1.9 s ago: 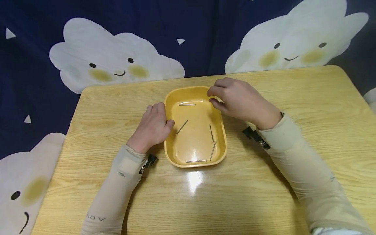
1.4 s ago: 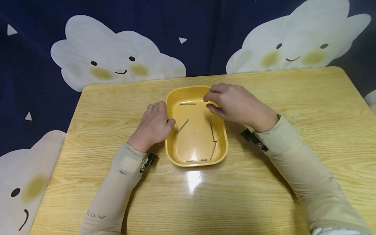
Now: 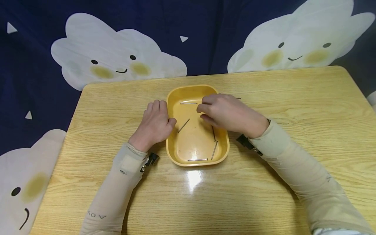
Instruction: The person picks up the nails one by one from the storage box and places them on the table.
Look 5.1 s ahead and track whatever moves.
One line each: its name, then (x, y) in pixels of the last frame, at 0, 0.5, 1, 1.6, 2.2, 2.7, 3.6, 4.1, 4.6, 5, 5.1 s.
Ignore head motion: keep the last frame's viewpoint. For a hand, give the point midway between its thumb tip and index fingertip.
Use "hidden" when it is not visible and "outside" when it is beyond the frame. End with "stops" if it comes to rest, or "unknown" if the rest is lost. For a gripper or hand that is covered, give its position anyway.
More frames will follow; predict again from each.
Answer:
right hand: (204, 116) (202, 119) (200, 122) (198, 124) (197, 125) (194, 128) (193, 132) (191, 132) stops

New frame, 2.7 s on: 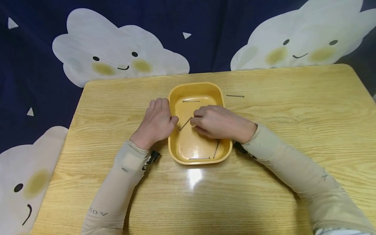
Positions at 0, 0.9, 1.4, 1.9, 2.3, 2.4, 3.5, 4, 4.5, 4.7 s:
thin metal nail: (186, 123) (186, 123) (186, 123) (186, 123) (185, 125) (185, 124) (190, 128) (191, 129) (194, 131) (194, 131)

